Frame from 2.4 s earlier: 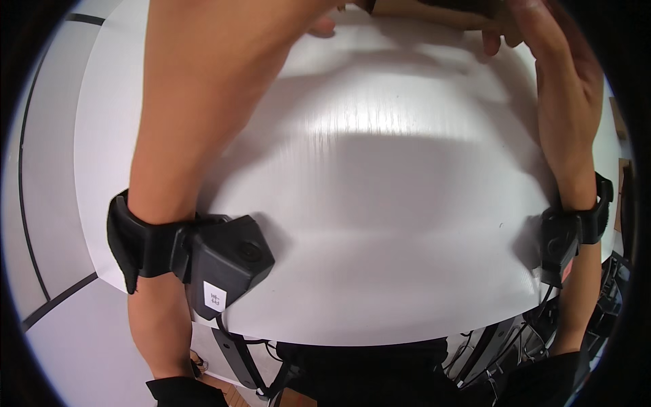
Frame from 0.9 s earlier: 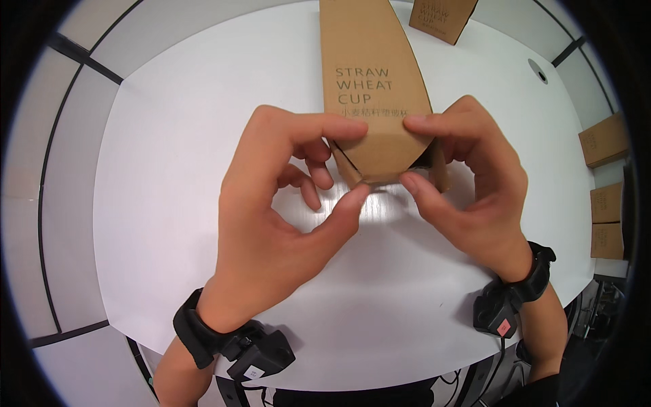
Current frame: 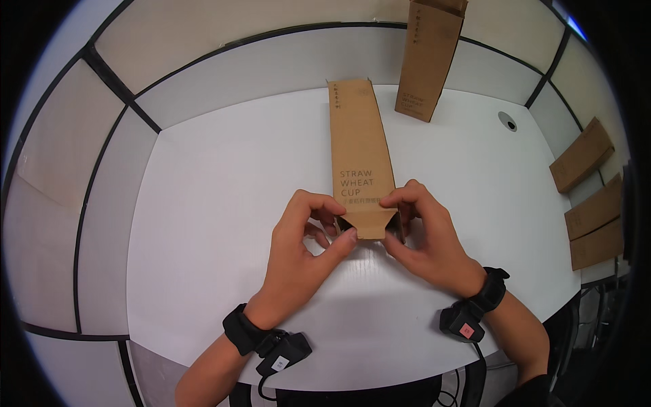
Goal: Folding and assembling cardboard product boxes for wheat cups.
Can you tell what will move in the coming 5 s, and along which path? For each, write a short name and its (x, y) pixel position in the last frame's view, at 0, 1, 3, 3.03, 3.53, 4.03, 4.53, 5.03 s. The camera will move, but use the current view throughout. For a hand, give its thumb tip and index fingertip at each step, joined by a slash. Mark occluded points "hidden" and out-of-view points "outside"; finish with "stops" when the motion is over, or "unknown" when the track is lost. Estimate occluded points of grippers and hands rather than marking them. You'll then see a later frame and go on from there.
left hand: (352, 232)/(339, 209) (360, 239)/(342, 198) (357, 221)/(308, 229) (360, 223)/(312, 218) (322, 218)/(325, 211) (348, 242)/(329, 214) (344, 246)/(331, 174) (342, 244)/(335, 180)
right hand: (382, 232)/(388, 200) (388, 222)/(396, 200) (420, 210)/(446, 223) (413, 211)/(438, 216) (395, 216)/(402, 208) (379, 233)/(400, 211) (389, 224)/(394, 196) (391, 227)/(383, 178)

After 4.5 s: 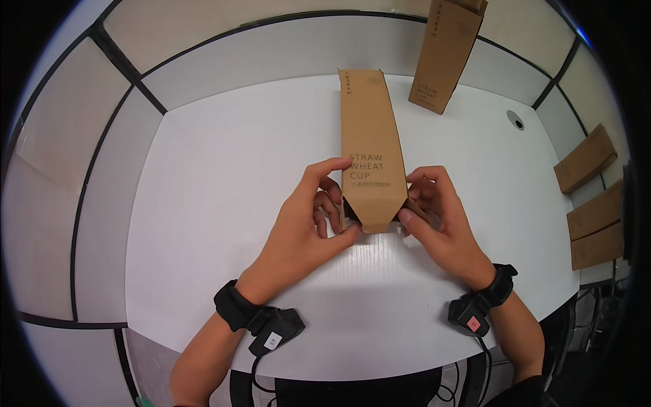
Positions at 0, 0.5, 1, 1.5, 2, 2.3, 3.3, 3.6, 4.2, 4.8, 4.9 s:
brown cardboard cup box: (370, 142) (370, 145) (368, 150) (366, 151) (366, 153) (362, 154) (364, 153) (361, 156) (363, 154) stops
left hand: (355, 233)/(345, 159) (354, 231)/(349, 165) (357, 254)/(362, 176) (365, 244)/(354, 180) (364, 247)/(354, 181) (347, 234)/(348, 184) (344, 226)/(346, 181) (356, 240)/(356, 192) (361, 230)/(357, 198) (364, 240)/(358, 194) (363, 241)/(357, 193)
right hand: (401, 212)/(406, 184) (402, 215)/(397, 165) (410, 211)/(403, 166) (402, 220)/(399, 170) (400, 227)/(398, 171) (395, 230)/(394, 174) (387, 240)/(390, 179) (397, 232)/(391, 180) (392, 223)/(397, 188) (391, 231)/(397, 186) (391, 232)/(396, 184)

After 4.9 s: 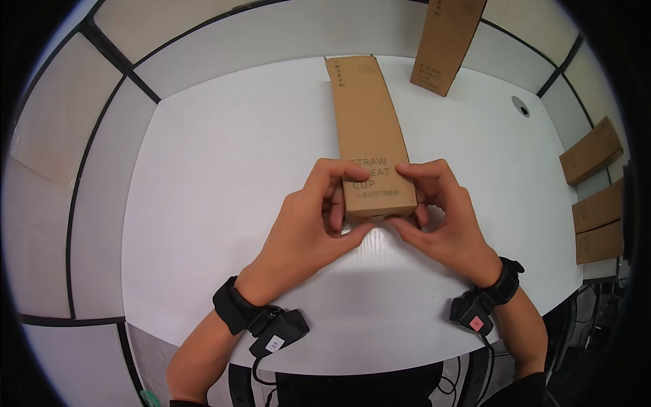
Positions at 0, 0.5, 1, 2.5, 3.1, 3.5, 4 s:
brown cardboard cup box: (367, 135) (365, 133) (362, 129) (363, 133) (381, 128) stops
left hand: (365, 227)/(358, 176) (349, 228)/(357, 170) (352, 221)/(356, 161) (360, 217)/(353, 168) (370, 200)/(370, 166) (373, 214)/(364, 163) (369, 207)/(364, 164)
right hand: (394, 218)/(400, 167) (404, 221)/(397, 161) (402, 212)/(393, 153) (399, 218)/(398, 170) (405, 198)/(416, 165) (398, 206)/(411, 157) (399, 203)/(411, 161)

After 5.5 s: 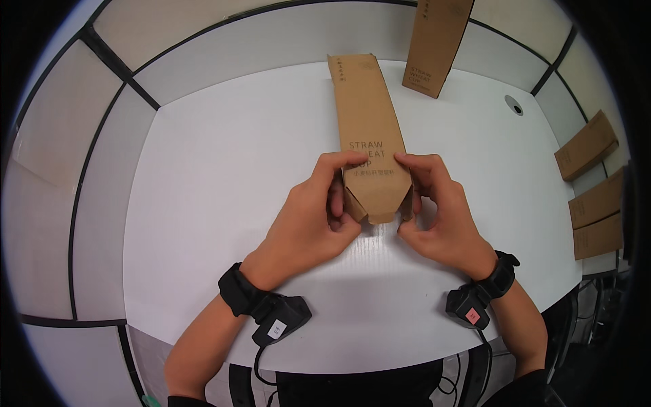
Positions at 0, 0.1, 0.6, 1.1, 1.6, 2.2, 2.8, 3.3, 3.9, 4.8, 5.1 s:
brown cardboard cup box: (366, 127) (365, 126) (364, 127) (369, 134) (373, 132) (383, 136) (378, 135) (366, 131) stops
left hand: (349, 214)/(358, 158) (349, 211)/(357, 153) (364, 216)/(359, 156) (364, 224)/(364, 170) (362, 211)/(360, 170) (366, 215)/(370, 173) (353, 215)/(360, 168) (343, 218)/(362, 158) (366, 229)/(369, 157) (347, 202)/(355, 162) (360, 213)/(358, 164)
right hand: (404, 213)/(398, 158) (404, 213)/(395, 155) (401, 208)/(396, 155) (395, 210)/(405, 165) (389, 207)/(406, 171) (406, 204)/(416, 174) (393, 216)/(403, 170) (414, 203)/(404, 154) (406, 195)/(408, 152) (389, 223)/(395, 164) (382, 227)/(396, 167)

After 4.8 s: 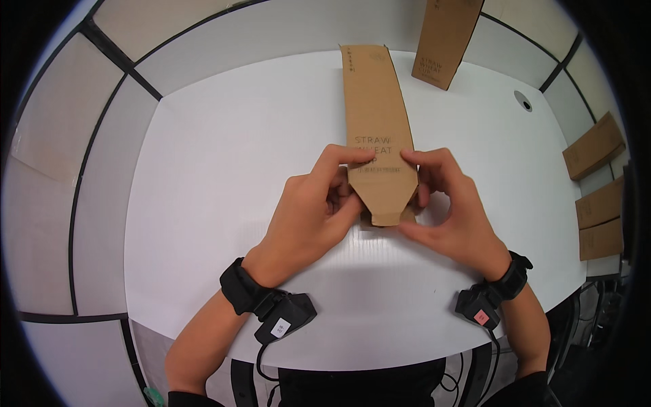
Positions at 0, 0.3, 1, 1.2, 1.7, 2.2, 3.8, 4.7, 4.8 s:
brown cardboard cup box: (376, 122) (375, 122) (376, 121) (377, 124) (376, 122) (368, 121) (362, 107) (364, 112) (364, 113)
brown cardboard cup box with green side: (447, 36) (447, 36) (447, 36) (447, 22) stops
left hand: (355, 194)/(364, 153) (368, 207)/(367, 155) (375, 202)/(367, 162) (376, 203)/(369, 162) (378, 203)/(369, 160) (371, 193)/(365, 160) (352, 189)/(365, 125) (369, 206)/(370, 143) (369, 207)/(370, 145)
right hand: (397, 217)/(405, 156) (390, 221)/(405, 159) (456, 89)/(478, 83) (449, 67)/(454, 74) (444, 76)/(438, 79) (404, 195)/(411, 153) (413, 178)/(407, 150) (405, 189)/(412, 141) (404, 188)/(411, 142)

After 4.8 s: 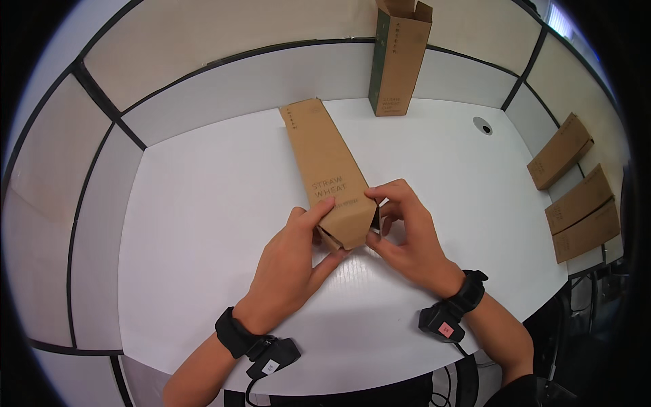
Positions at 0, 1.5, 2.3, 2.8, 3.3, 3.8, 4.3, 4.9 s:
left hand: (336, 249)/(331, 196) (337, 246)/(323, 199) (332, 245)/(320, 199) (322, 238)/(309, 205) (314, 239)/(313, 229) (319, 241)/(318, 230) stops
right hand: (366, 230)/(368, 189) (378, 206)/(367, 187) (366, 217)/(361, 198) (422, 179)/(377, 209) (481, 181)/(393, 216) (367, 223)/(376, 218) (430, 229)/(392, 217) (367, 227)/(381, 227)

